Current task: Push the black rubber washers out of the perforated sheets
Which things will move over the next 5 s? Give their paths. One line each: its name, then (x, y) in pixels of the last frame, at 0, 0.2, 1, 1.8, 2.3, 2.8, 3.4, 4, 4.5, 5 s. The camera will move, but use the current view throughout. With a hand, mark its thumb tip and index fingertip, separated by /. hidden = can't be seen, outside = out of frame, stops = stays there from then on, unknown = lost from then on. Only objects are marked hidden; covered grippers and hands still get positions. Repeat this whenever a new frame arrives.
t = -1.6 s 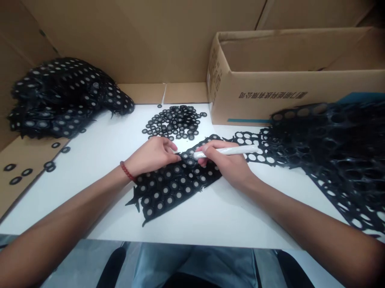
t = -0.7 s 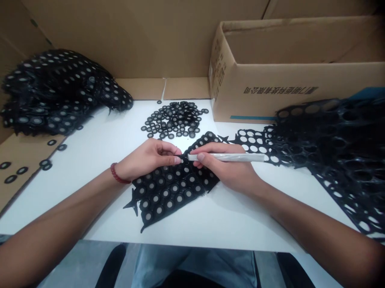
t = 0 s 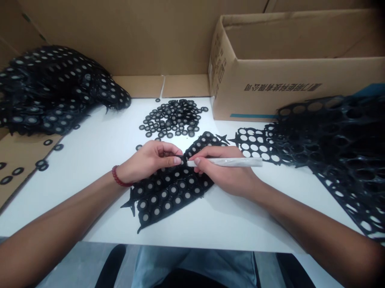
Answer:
black rubber washer sheet strip: (176, 183) (173, 182) (169, 185) (170, 190) (164, 189) (165, 187) (165, 189) (165, 190) (162, 192) (161, 192)
white pen-shaped tool: (224, 162) (230, 152) (224, 155) (221, 164) (228, 149) (226, 150) (224, 157) (229, 144) (227, 148) (224, 151)
left hand: (184, 160)/(184, 160) (179, 159)/(179, 159) (182, 156)/(180, 157) (182, 157)/(180, 159) (183, 151)/(179, 154) (184, 153)/(183, 154) (185, 156)/(183, 157) (184, 152)/(180, 155) stops
right hand: (197, 159)/(193, 166) (201, 151)/(195, 157) (197, 151)/(191, 155) (196, 158)/(190, 164) (203, 146)/(197, 153) (200, 147)/(193, 149) (198, 154)/(190, 159) (206, 140)/(198, 145) (201, 143)/(195, 147) (199, 148)/(192, 148)

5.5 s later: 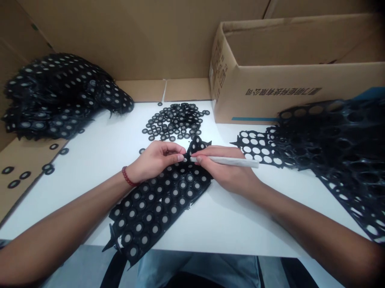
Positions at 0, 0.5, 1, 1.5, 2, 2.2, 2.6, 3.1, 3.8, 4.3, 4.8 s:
black rubber washer sheet strip: (164, 197) (164, 199) (160, 199) (161, 200) (163, 200) (164, 198) (164, 199) (163, 201) (162, 199) (161, 205) (160, 208)
white pen-shaped tool: (224, 161) (231, 148) (230, 147) (229, 152) (231, 145) (236, 143) (237, 143) (232, 147) (237, 144) (242, 155) (246, 149)
left hand: (186, 157)/(186, 158) (184, 158)/(183, 159) (188, 153)/(185, 155) (187, 154)/(186, 153) (185, 151)/(185, 151) (190, 147)/(186, 151) (191, 146)/(187, 151) (190, 149)/(189, 148) (188, 149)/(188, 150) (190, 151)/(190, 152) (188, 154)/(191, 157)
right hand: (200, 156)/(192, 160) (205, 147)/(198, 152) (205, 145)/(199, 149) (203, 149)/(196, 152) (206, 144)/(201, 147) (210, 139)/(205, 142) (210, 138)/(204, 141) (205, 145)/(200, 148) (214, 135)/(206, 134) (217, 147)/(206, 141) (212, 153)/(209, 153)

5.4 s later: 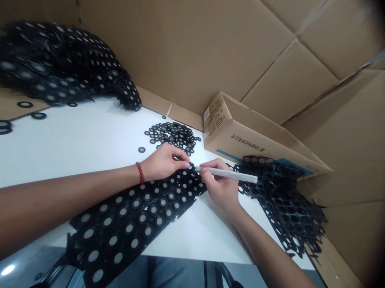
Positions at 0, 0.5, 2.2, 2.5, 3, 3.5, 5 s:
black rubber washer sheet strip: (147, 210) (147, 210) (172, 175) stops
white pen-shaped tool: (226, 174) (214, 164) (210, 183) (195, 183) (197, 192) (199, 198) (200, 180)
left hand: (191, 165)/(190, 167) (193, 165)/(192, 168) (148, 183)/(164, 174) (154, 187)/(164, 177) (163, 178)/(165, 173) (161, 186)/(169, 173) (162, 179)/(163, 174)
right hand: (203, 170)/(201, 171) (201, 170)/(200, 168) (194, 170)/(179, 170) (182, 174)/(176, 181) (179, 181)/(172, 189) (178, 184)/(174, 193) (188, 171)/(180, 177)

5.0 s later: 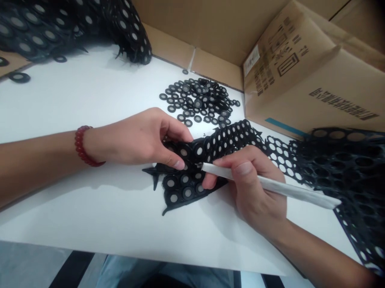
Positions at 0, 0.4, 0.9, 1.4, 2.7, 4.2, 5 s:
black rubber washer sheet strip: (203, 162) (204, 165) (204, 165) (202, 166) (202, 171) (199, 164) (204, 164)
white pen-shaped tool: (268, 184) (269, 189) (258, 196) (269, 166) (258, 169) (275, 154) (276, 156)
left hand: (188, 167)/(189, 158) (185, 166)/(187, 158) (187, 166)/(187, 155) (188, 157)/(197, 136) (191, 161)/(197, 142) (205, 147)/(203, 125) (204, 150)/(201, 131)
right hand: (238, 161)/(220, 171) (229, 165)/(217, 177) (209, 171)/(210, 193) (240, 143)/(225, 163) (220, 151)/(217, 175) (243, 137)/(235, 156) (245, 136)/(232, 150)

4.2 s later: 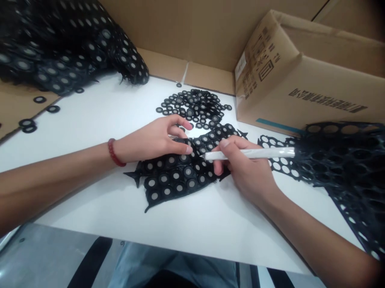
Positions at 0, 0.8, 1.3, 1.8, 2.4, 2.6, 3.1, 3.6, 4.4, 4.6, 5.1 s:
white pen-shaped tool: (249, 154) (248, 156) (247, 157) (243, 163) (255, 153) (255, 152) (254, 153) (255, 153) (254, 154) (254, 155) (242, 162)
left hand: (191, 152)/(191, 132) (191, 154)/(188, 138) (190, 155)/(185, 140) (191, 155)/(177, 136) (198, 150)/(201, 133) (200, 153)/(201, 131) (199, 155)/(200, 136) (200, 155)/(199, 137) (201, 155)/(199, 137) (200, 156)/(198, 136) (199, 158)/(197, 136)
right hand: (222, 141)/(217, 157) (222, 140)/(214, 153) (219, 141)/(212, 155) (214, 148)/(212, 169) (229, 137)/(220, 151) (229, 136)/(220, 151) (227, 139)/(218, 154) (228, 137)/(219, 155) (228, 138)/(218, 153) (226, 140)/(218, 155) (214, 149)/(216, 170)

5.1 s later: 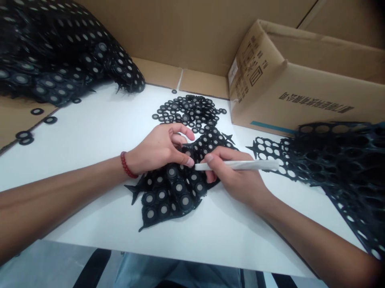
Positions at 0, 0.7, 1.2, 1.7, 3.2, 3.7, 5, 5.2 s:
black rubber washer sheet strip: (183, 177) (178, 175) (177, 175) (176, 175) (174, 179) stops
white pen-shaped tool: (237, 166) (248, 155) (245, 158) (251, 146) (252, 145) (251, 147) (256, 142) (258, 143)
left hand: (195, 163)/(192, 141) (196, 153)/(197, 134) (196, 153)/(194, 136) (199, 149)/(193, 132) (200, 150)/(194, 135) (203, 151)/(196, 135) (207, 147)/(200, 127) (205, 149)/(202, 129)
right hand: (209, 153)/(212, 174) (222, 140)/(215, 156) (216, 146)/(215, 164) (229, 133)/(223, 149) (229, 133)/(221, 146) (226, 134)/(220, 150) (233, 131)/(228, 147) (232, 130)/(230, 148)

